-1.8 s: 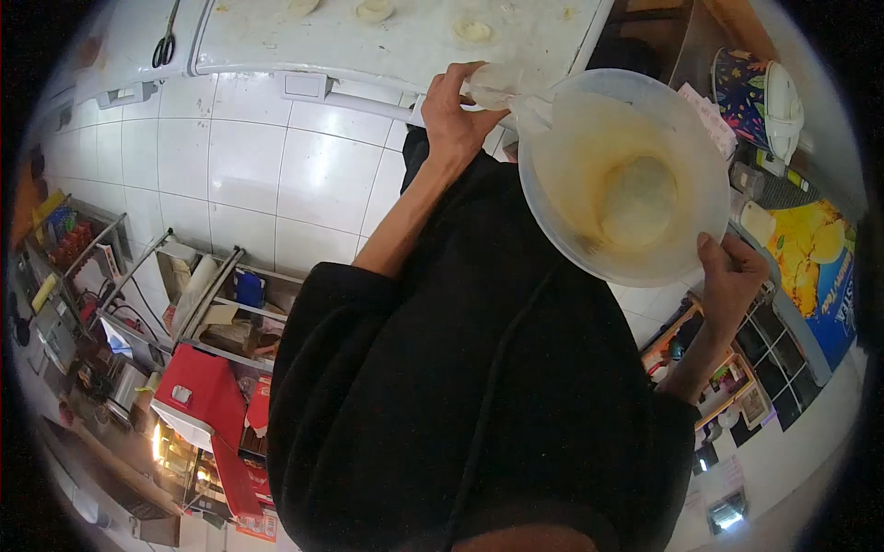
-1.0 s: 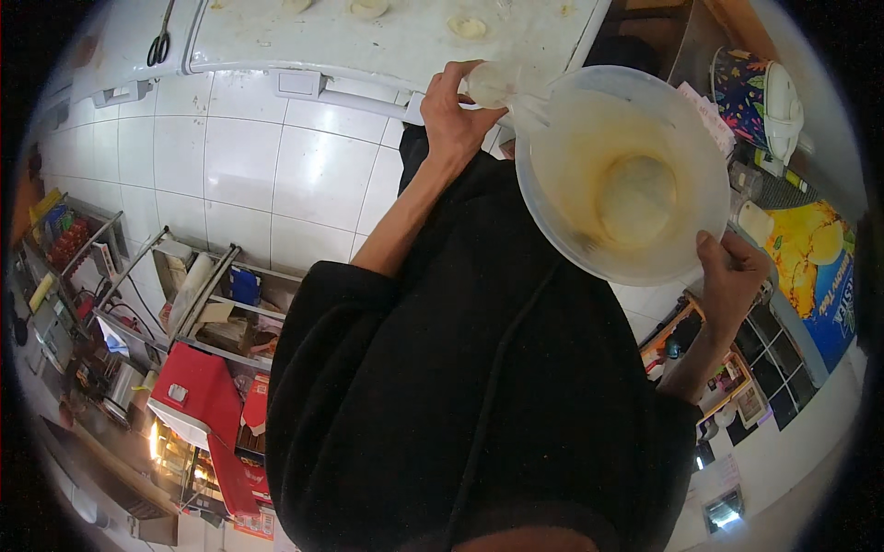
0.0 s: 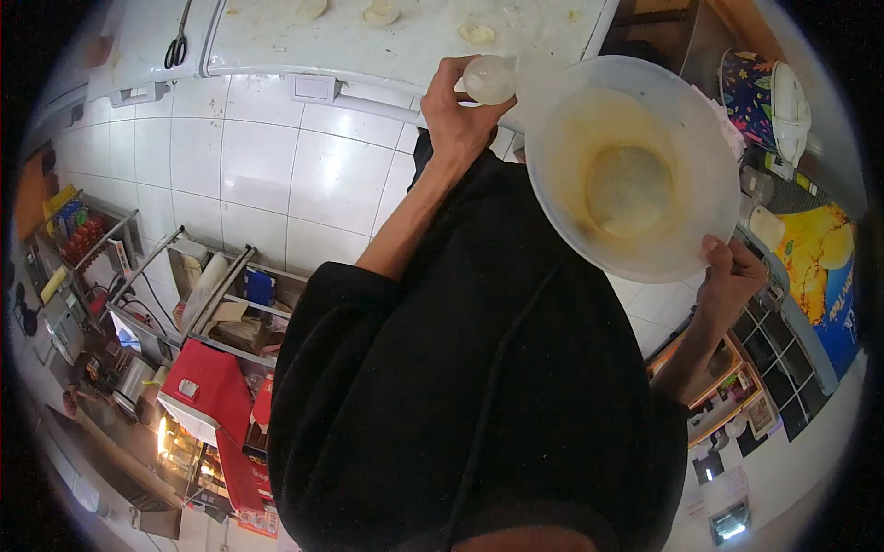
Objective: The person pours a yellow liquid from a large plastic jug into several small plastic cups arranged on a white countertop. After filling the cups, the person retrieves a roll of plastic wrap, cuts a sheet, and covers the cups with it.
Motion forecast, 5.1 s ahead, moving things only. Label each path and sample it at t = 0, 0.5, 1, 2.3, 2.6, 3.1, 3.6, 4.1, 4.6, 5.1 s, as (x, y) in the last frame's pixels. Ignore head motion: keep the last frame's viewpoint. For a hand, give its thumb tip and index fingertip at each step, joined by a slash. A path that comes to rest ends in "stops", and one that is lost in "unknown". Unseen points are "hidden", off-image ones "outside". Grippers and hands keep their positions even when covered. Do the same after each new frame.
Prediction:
large translucent plastic jug: (631, 170) (653, 166) (654, 171) (640, 163) (604, 148) (529, 141) (522, 147) (515, 146) stops
small clear plastic measuring cup: (489, 80) (450, 39) (440, 36) (471, 68) (467, 47) (407, 52) (386, 57) stops
left hand: (515, 91)/(480, 62) (472, 57)/(439, 32) (447, 57)/(433, 25) (479, 89)/(467, 47) (477, 69)/(466, 26) (415, 74)/(407, 30) (401, 76)/(388, 33) (403, 80)/(385, 36) (398, 77)/(381, 32) (397, 73)/(380, 30)
right hand: (712, 236)/(708, 242) (719, 233)/(710, 249) (708, 233)/(700, 247) (703, 229)/(701, 239) (684, 220)/(685, 230) (630, 213)/(647, 222) (615, 224)/(631, 234) (610, 223)/(625, 228) (605, 222)/(619, 238) (608, 222)/(619, 241)

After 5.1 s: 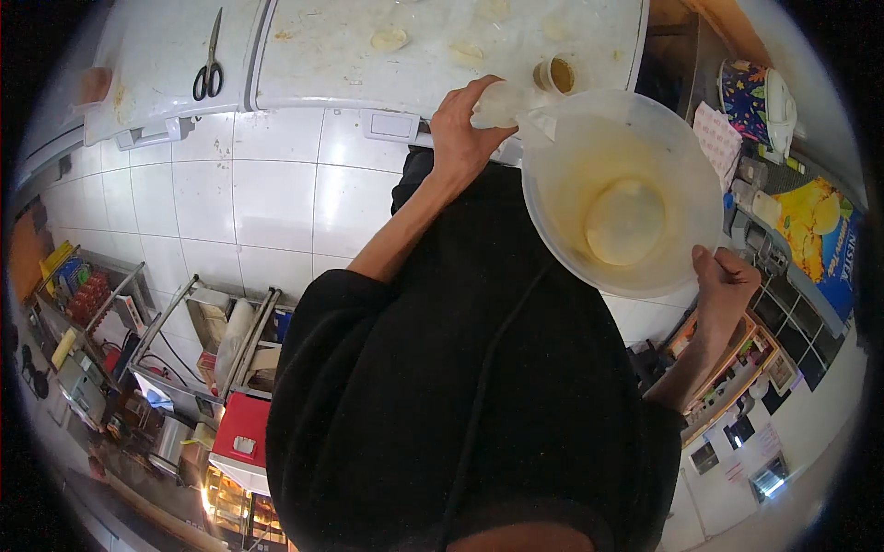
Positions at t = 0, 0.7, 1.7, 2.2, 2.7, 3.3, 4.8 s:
large translucent plastic jug: (622, 195) (640, 172) (642, 184) (632, 191) (614, 183) (538, 155) (514, 145)
small clear plastic measuring cup: (499, 105) (452, 60) (421, 40) (433, 12) (464, 106) (409, 85) (359, 89)
left hand: (511, 122)/(500, 79) (471, 76)/(444, 39) (423, 50)/(444, 19) (454, 24)/(454, 6) (471, 128)/(466, 84) (407, 103)/(405, 57) (373, 107)/(353, 63)
right hand: (696, 250)/(700, 260) (710, 235)/(709, 267) (702, 248)/(695, 271) (698, 251)/(693, 271) (689, 238)/(691, 240) (651, 209)/(659, 213) (626, 200)/(641, 199)

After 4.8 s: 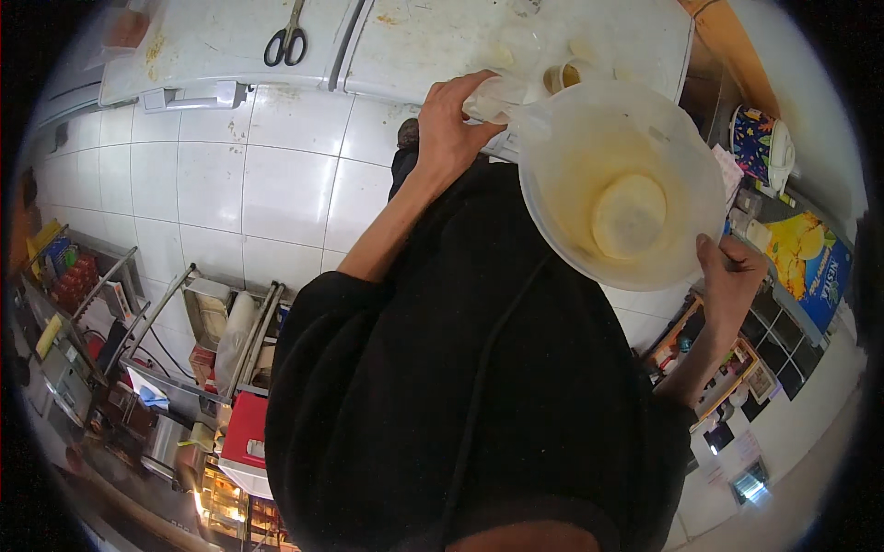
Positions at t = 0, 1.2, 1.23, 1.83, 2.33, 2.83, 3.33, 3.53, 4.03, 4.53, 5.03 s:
large translucent plastic jug: (622, 185) (621, 194) (622, 192) (619, 206) (622, 232) (622, 236) (618, 227) (615, 218) (602, 215) stops
small clear plastic measuring cup: (492, 101) (508, 95) (510, 92) (470, 37) (456, 29) (472, 4) (480, 56) (493, 91) (500, 105) stops
left hand: (498, 121)/(495, 75) (521, 117)/(511, 70) (522, 115)/(512, 68) (467, 58)/(473, 16) (457, 44)/(482, 18) (487, 18)/(508, 15) (473, 74)/(486, 35) (493, 114)/(500, 72) (495, 118)/(507, 81) (487, 119)/(497, 80) (490, 123)/(501, 85)
right hand: (699, 240)/(704, 239) (695, 254)/(693, 286) (693, 255)/(692, 288) (668, 272)/(657, 282) (659, 295)/(650, 302) (660, 300)/(649, 317) (670, 295)/(659, 313) (675, 294)/(665, 312) (670, 279)/(670, 293) (669, 276)/(672, 291) (667, 276)/(675, 283)

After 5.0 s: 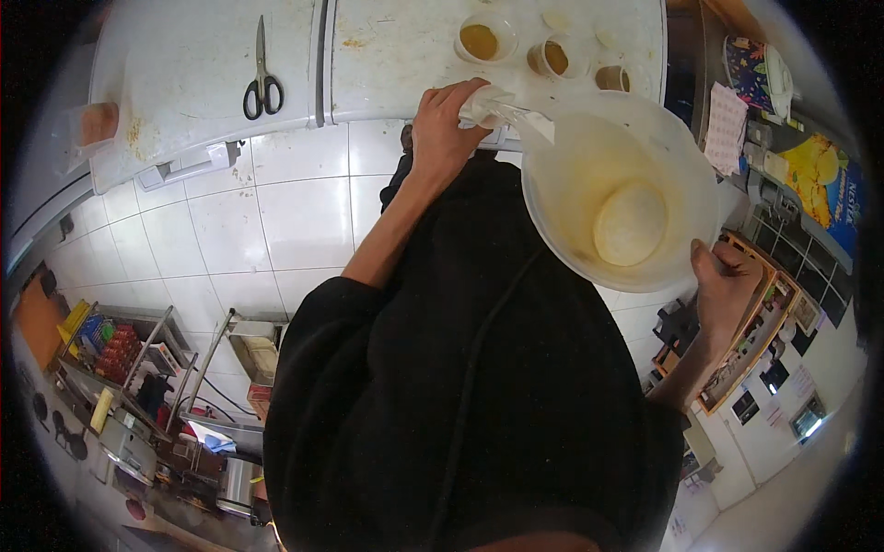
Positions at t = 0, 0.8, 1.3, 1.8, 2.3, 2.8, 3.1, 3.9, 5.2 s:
large translucent plastic jug: (620, 192) (619, 197) (638, 184) (640, 200) (635, 220) (632, 220) (628, 220) (632, 221) (624, 215)
small clear plastic measuring cup: (485, 108) (494, 103) (477, 39) outside outside outside outside (489, 117) (519, 130)
left hand: (485, 123)/(486, 83) (507, 122)/(497, 79) (508, 59)/(482, 15) outside outside outside outside (488, 132)/(501, 92) (522, 146)/(526, 109)
right hand: (692, 245)/(701, 248) (699, 252)/(707, 271) (708, 252)/(708, 288) (686, 261)/(676, 279) (673, 277)/(663, 289) (670, 275)/(659, 296) (666, 276)/(656, 296) (686, 279)/(682, 302) (684, 267)/(685, 277)

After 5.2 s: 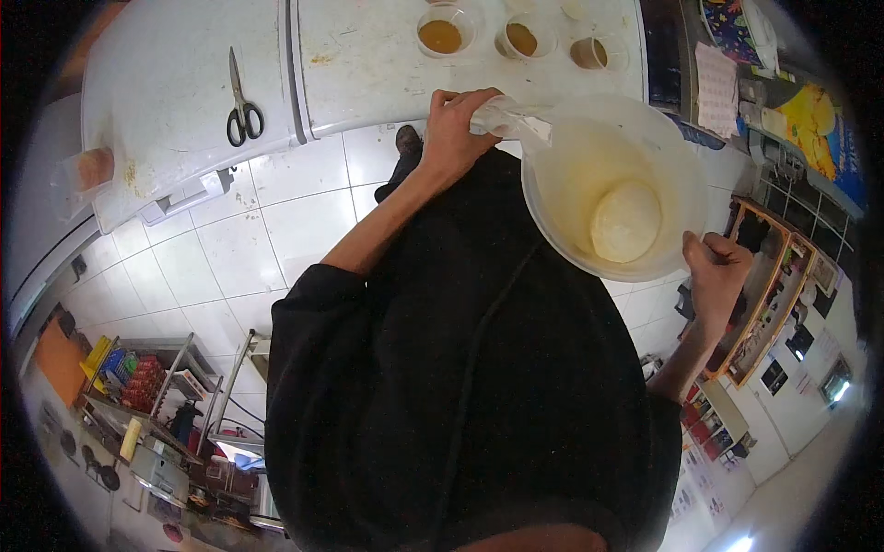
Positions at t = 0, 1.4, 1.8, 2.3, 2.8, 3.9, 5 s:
large translucent plastic jug: (615, 189) (619, 189) (662, 173) (709, 147) (714, 138) (699, 133) (706, 149)
small clear plastic measuring cup: (495, 117) (503, 109) (547, 74) outside outside outside (607, 96)
left hand: (501, 133)/(498, 96) (517, 133)/(510, 89) (562, 95)/(547, 47) outside outside outside (607, 113)/(610, 79)
right hand: (686, 236)/(689, 248) (695, 240)/(697, 260) (731, 231)/(733, 262) (754, 198)/(750, 218) (752, 179)/(749, 198) (736, 172)/(732, 179) (760, 178)/(763, 182)

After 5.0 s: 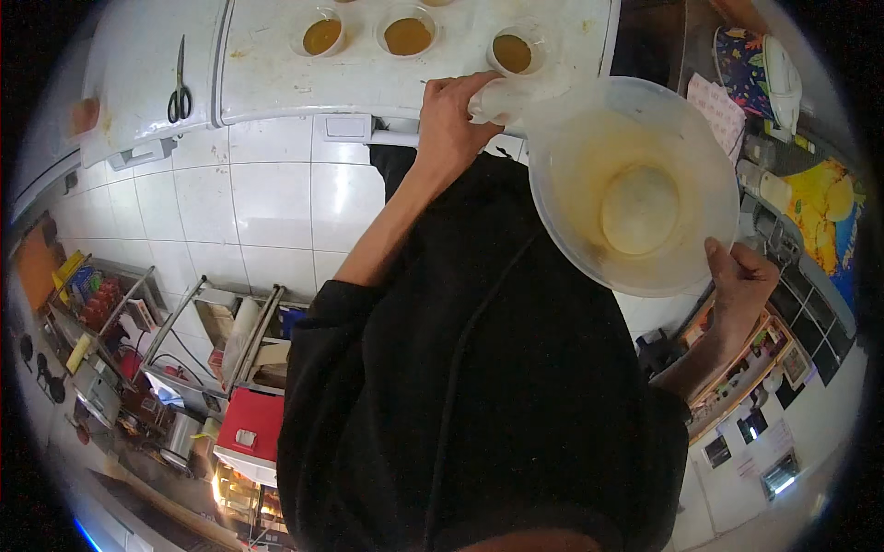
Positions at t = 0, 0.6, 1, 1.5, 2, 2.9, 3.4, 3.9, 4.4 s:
large translucent plastic jug: (634, 188) (629, 195) (629, 194) (636, 195) (635, 195) (643, 197) (677, 187) (676, 169) (659, 186)
small clear plastic measuring cup: (496, 102) (495, 112) (489, 112) (497, 109) (498, 108) (517, 106) (539, 61) outside outside
left hand: (496, 123)/(503, 80) (494, 134)/(503, 89) (496, 132)/(495, 90) (501, 126)/(506, 83) (500, 128)/(503, 83) (525, 130)/(528, 82) (550, 84)/(540, 34) outside outside
right hand: (710, 243)/(715, 251) (702, 251)/(720, 258) (699, 253)/(727, 257) (706, 255)/(730, 263) (704, 255)/(727, 262) (712, 259)/(732, 268) (747, 268)/(741, 301) (715, 237)/(706, 253) (689, 242)/(675, 250)

